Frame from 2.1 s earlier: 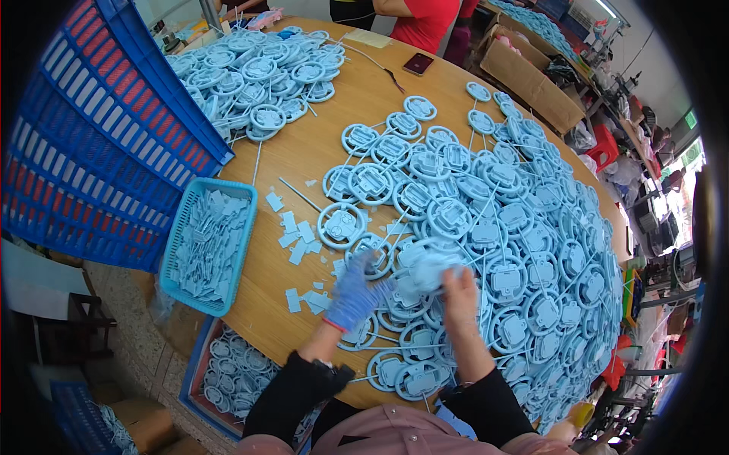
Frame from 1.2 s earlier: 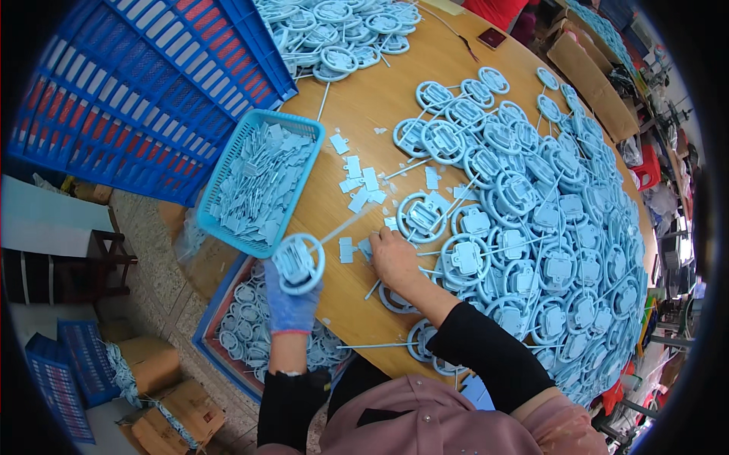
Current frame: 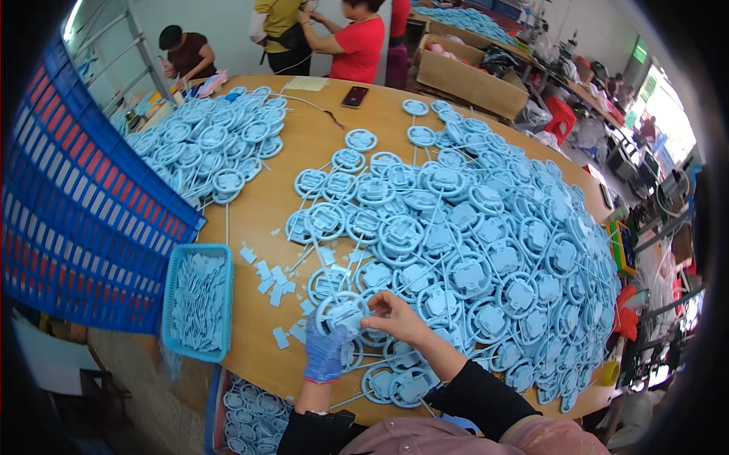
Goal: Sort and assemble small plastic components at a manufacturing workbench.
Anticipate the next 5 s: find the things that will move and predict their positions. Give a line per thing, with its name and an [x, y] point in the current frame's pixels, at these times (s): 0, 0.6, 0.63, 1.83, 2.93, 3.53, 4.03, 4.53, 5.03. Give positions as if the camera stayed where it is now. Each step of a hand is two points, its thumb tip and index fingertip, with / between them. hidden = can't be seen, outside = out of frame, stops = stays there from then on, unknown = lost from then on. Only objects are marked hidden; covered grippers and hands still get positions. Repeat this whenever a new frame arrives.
light blue plastic wheel with stem: [343, 316] [408, 283] [407, 282] [382, 298] [369, 299] [362, 302] [369, 307] [371, 312] [373, 305]
small light blue cover plate: [355, 317] [411, 287] [410, 287] [384, 299] [372, 301] [367, 307] [373, 309] [375, 314] [373, 305]
left hand: [348, 324]/[333, 304] [400, 291]/[383, 272] [404, 290]/[386, 271] [393, 308]/[383, 284] [373, 313]/[365, 286] [338, 306]/[355, 289] [342, 307]/[364, 292] [376, 320]/[370, 297] [343, 296]/[320, 259]
right hand: [361, 321]/[371, 306] [414, 293]/[414, 290] [416, 292]/[416, 290] [400, 299]/[401, 287] [388, 306]/[387, 285] [376, 321]/[383, 282] [380, 320]/[385, 286] [386, 315]/[386, 297] [375, 328]/[371, 308]

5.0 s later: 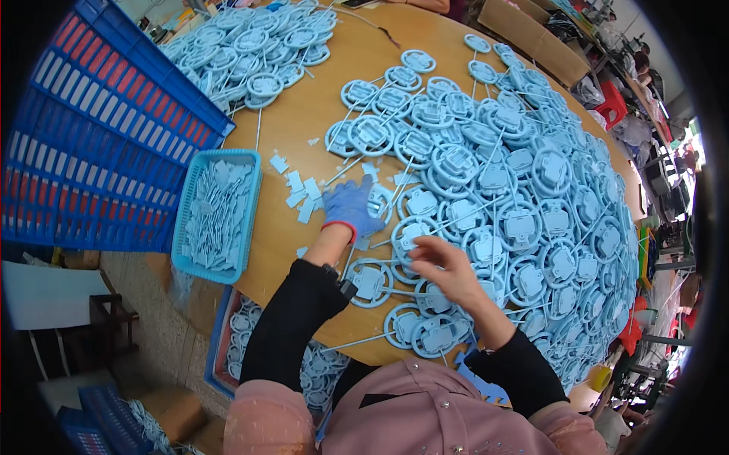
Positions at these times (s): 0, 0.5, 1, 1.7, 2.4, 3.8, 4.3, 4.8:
light blue plastic wheel with stem: [374, 202] [342, 213] [292, 337] [353, 231] hidden [396, 244] [469, 240] [456, 220]
small light blue cover plate: [326, 259] [326, 259] [326, 257] [376, 241] hidden [398, 245] [469, 240] [456, 220]
left hand: [381, 223]/[361, 177] [348, 217]/[332, 186] [293, 330]/[295, 310] [351, 245]/[345, 228] [596, 252]/[602, 242] [409, 267]/[383, 236] [405, 277]/[382, 240] [335, 264]/[315, 236]
right hand: [417, 265]/[416, 242] [352, 237]/[362, 224] [325, 264]/[317, 248] [375, 246]/[374, 237] [431, 243]/[431, 231] [422, 254]/[425, 234] [497, 250]/[501, 243] [354, 259]/[354, 249]

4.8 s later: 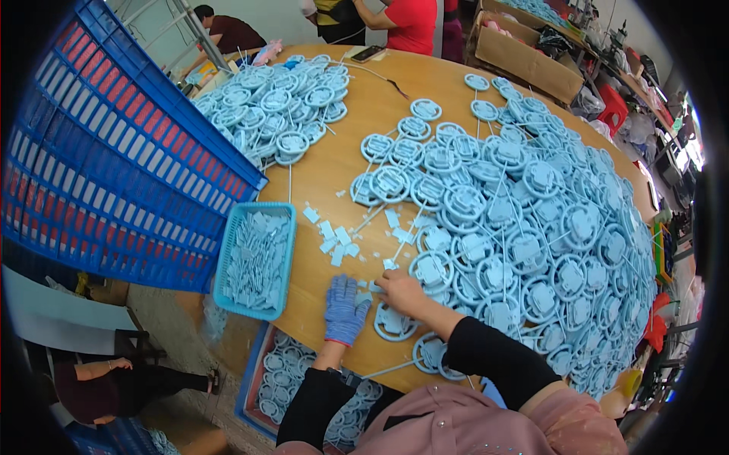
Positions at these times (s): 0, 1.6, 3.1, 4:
light blue plastic wheel with stem: [428, 191] [445, 224] [459, 211] [459, 211]
light blue plastic wheel with stem: [390, 183] [390, 183] [393, 217] [374, 267]
small light blue cover plate: [375, 287] [449, 227] [459, 211] [459, 211]
small light blue cover plate: hidden hidden [379, 264] [404, 267]
left hand: [365, 300]/[347, 276] [443, 225]/[434, 211] [394, 217]/[367, 206] [374, 273]/[366, 262]
right hand: [383, 293]/[382, 284] [464, 232]/[461, 216] [392, 282]/[387, 276] [400, 279]/[399, 281]

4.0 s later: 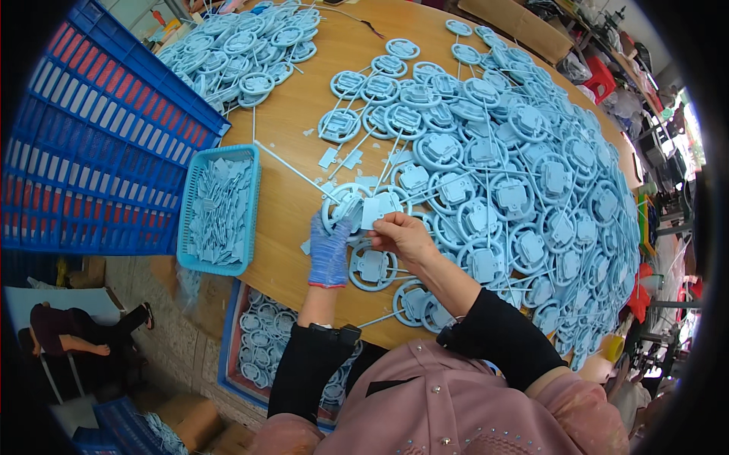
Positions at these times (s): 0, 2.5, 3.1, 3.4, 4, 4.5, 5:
left hand: [348, 217]/[338, 206] [271, 241]/[268, 223] [271, 250]/[264, 238] [295, 251]/[287, 240] [328, 260]/[311, 243] [342, 213]/[328, 196] [321, 258]/[309, 244]

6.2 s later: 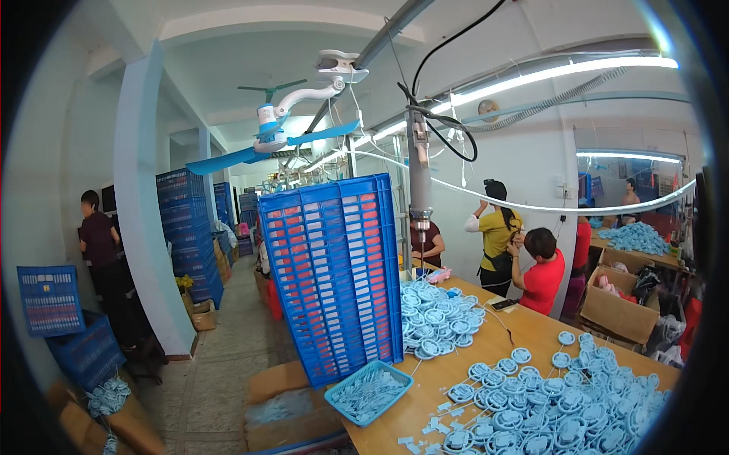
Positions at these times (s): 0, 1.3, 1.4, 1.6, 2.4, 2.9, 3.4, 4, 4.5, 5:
light blue plastic wheel with stem: [460, 394] [460, 394] [460, 394] [460, 394] [448, 426] outside [385, 453] [420, 446] [460, 447] [504, 437]
light blue plastic wheel with stem: hidden hidden hidden hidden hidden hidden hidden [495, 399] [495, 399] [513, 383]
small light blue cover plate: hidden hidden hidden hidden hidden [437, 427] [429, 423] [422, 449] [459, 449] [504, 437]
left hand: outside outside outside outside [433, 449]/[441, 440] outside [380, 445]/[382, 443] [424, 441]/[425, 435] [464, 443]/[463, 433] [458, 432]/[453, 427]
right hand: outside outside outside [445, 428]/[448, 419] [459, 435]/[463, 412] [438, 429]/[439, 423] [429, 422]/[427, 420] [430, 445]/[439, 434] [474, 441]/[477, 440] [509, 391]/[519, 378]

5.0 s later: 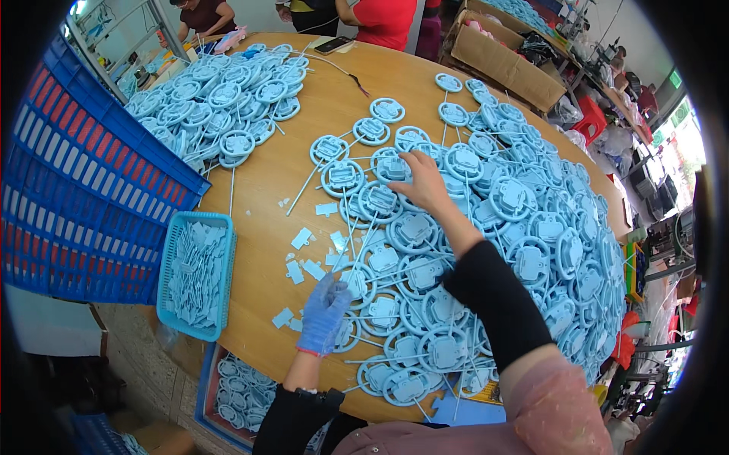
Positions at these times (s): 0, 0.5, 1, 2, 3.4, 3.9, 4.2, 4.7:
light blue plastic wheel with stem: [392, 167] [297, 320] [260, 351] [333, 322] [399, 205] stops
light blue plastic wheel with stem: [343, 177] [343, 177] [343, 177] [343, 177] [319, 210] [298, 246] [285, 280] [285, 274]
light blue plastic wheel with stem: hidden hidden hidden hidden [411, 155] [416, 155] [384, 159] [361, 158]
small light blue cover plate: [297, 325] [293, 326] [289, 326] [335, 323] [399, 205] stops
left hand: [343, 291]/[330, 275] [272, 299]/[288, 290] [254, 355]/[245, 339] [331, 327]/[318, 296] [337, 220]/[329, 190] [311, 265]/[301, 238] [297, 296]/[276, 270] [295, 289]/[265, 262]
right hand: [394, 187]/[403, 160] [309, 300]/[286, 282] [302, 324]/[298, 319] [345, 328]/[344, 294] [442, 187]/[445, 167] [434, 205]/[438, 173] [393, 215]/[398, 186] [445, 170]/[449, 143]

